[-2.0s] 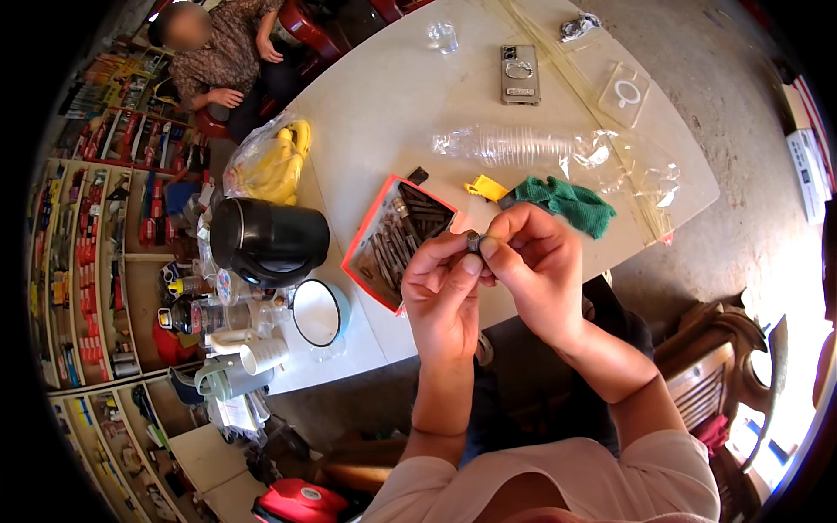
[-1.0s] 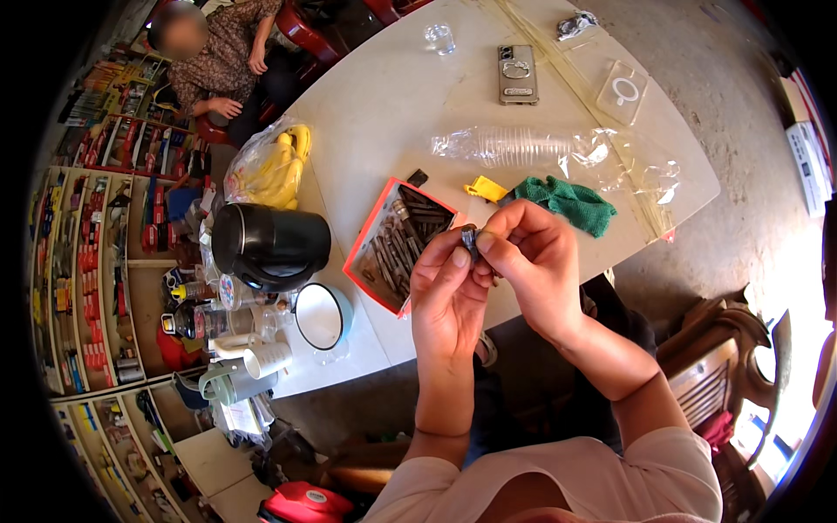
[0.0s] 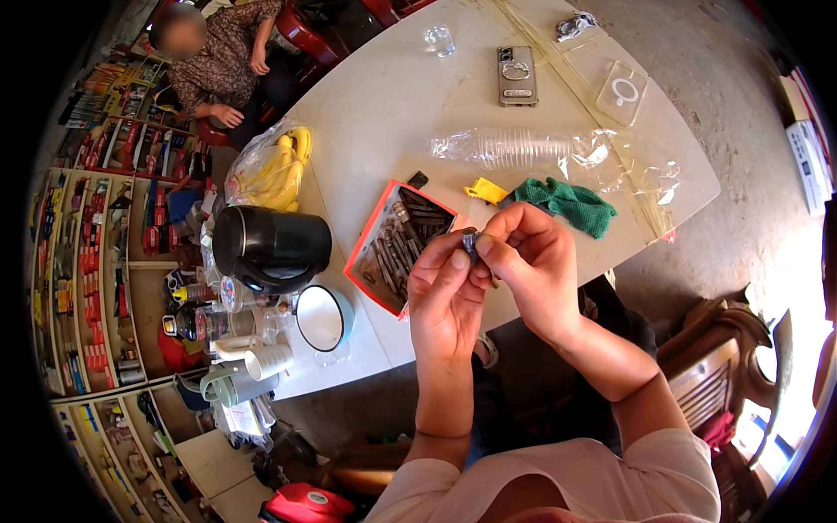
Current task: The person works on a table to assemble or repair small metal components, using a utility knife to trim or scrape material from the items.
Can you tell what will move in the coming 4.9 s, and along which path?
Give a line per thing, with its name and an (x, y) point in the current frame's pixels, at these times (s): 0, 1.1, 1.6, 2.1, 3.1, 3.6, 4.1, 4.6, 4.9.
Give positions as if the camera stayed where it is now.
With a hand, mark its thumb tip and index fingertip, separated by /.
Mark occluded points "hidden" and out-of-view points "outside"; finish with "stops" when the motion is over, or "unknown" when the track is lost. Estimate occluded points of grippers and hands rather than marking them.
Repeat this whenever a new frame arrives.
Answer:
left hand: (453, 255)/(461, 229) (459, 257)/(459, 233) (459, 261)/(459, 235) (470, 259)/(473, 233) (455, 250)/(464, 223) (470, 248)/(462, 222) (472, 253)/(471, 230) (477, 257)/(474, 236) (479, 260)/(473, 237)
right hand: (481, 245)/(488, 244) (480, 248)/(485, 244) (483, 250)/(486, 246) (495, 232)/(499, 233) (486, 238)/(494, 242) (486, 232)/(493, 236) (489, 237)/(495, 238) (490, 243)/(497, 241) (489, 245)/(497, 241)

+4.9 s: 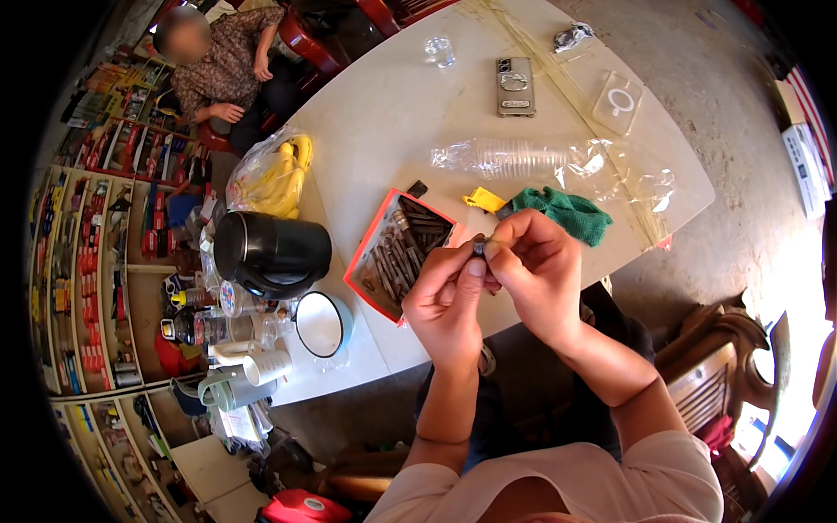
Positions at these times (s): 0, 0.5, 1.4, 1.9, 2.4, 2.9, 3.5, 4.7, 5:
left hand: (478, 266)/(473, 244) (476, 266)/(474, 245) (459, 254)/(466, 231) (456, 256)/(465, 231) (465, 258)/(461, 231) (464, 257)/(462, 231) (480, 268)/(471, 241) stops

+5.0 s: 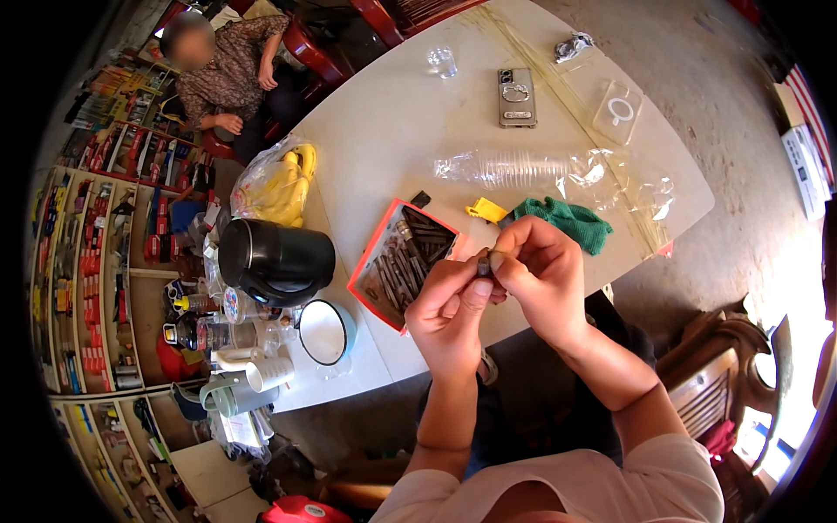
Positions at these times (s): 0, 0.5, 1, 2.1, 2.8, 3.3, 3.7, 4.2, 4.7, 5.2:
left hand: (481, 281)/(476, 255) (468, 277)/(476, 252) (477, 274)/(473, 249) (472, 266)/(475, 242) (466, 264)/(472, 238) (478, 268)/(480, 241) (486, 278)/(483, 250) (491, 282)/(490, 258) (487, 282)/(488, 259) (483, 280)/(484, 257)

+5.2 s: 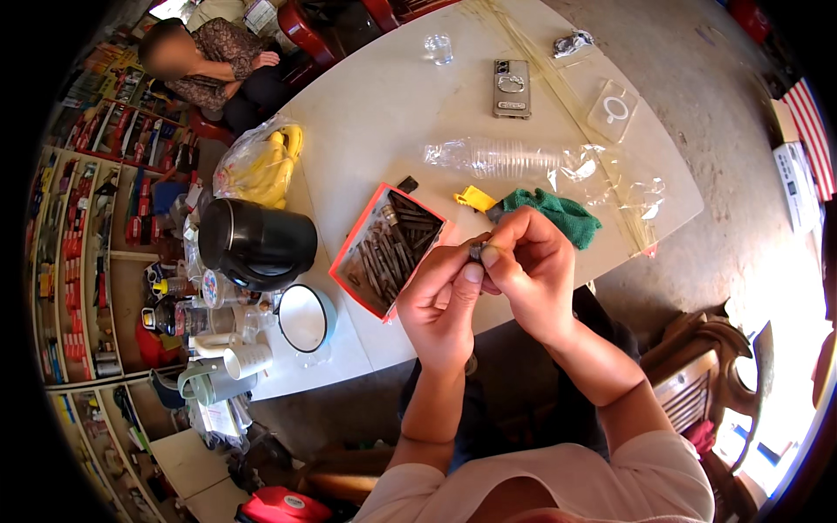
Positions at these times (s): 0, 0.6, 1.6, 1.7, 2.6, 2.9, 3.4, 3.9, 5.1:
small dark metal cylindrical part: (476, 252) (475, 252) (475, 244) (475, 245) (469, 239) (464, 237) (442, 247) (442, 248) (469, 247)
left hand: (476, 267)/(477, 244) (473, 267)/(477, 242) (464, 256)/(477, 227) (465, 258)/(476, 229) (466, 258)/(466, 229) (464, 257)/(461, 227) (436, 257)/(449, 237) (439, 258)/(450, 239) (463, 261)/(470, 239)
right hand: (486, 254)/(496, 251) (487, 253)/(495, 250) (493, 237)/(496, 243) (493, 237)/(496, 243) (488, 241)/(496, 243) (492, 237)/(492, 241) (485, 245)/(487, 249) (492, 241)/(499, 234) (488, 250)/(494, 234)

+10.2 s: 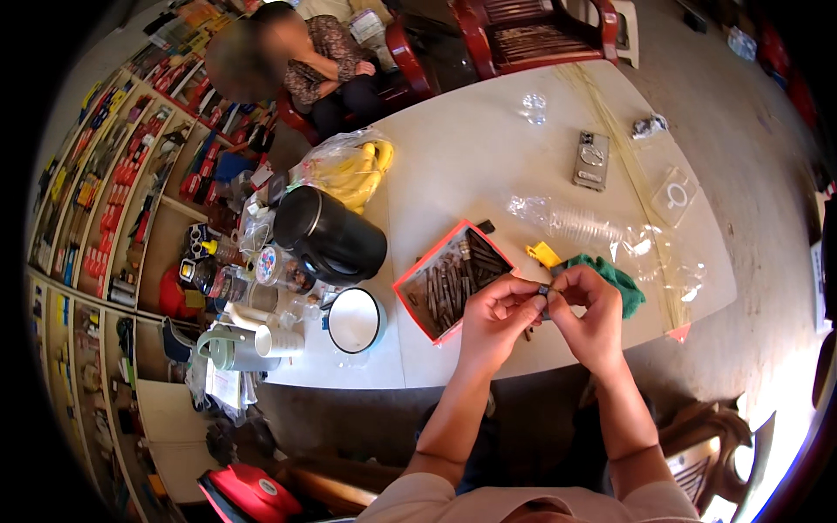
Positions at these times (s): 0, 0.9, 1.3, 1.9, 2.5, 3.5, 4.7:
left hand: (540, 301)/(540, 288) (543, 299)/(542, 286) (544, 298)/(546, 285) (543, 293)/(548, 275) (546, 301)/(546, 284) (536, 295)/(541, 275) (532, 290)/(534, 268)
right hand: (554, 294)/(560, 292) (554, 290)/(560, 287) (561, 285)/(564, 281) (564, 288)/(570, 281) (560, 289)/(568, 286) (567, 282)/(576, 276) (554, 290)/(565, 285)

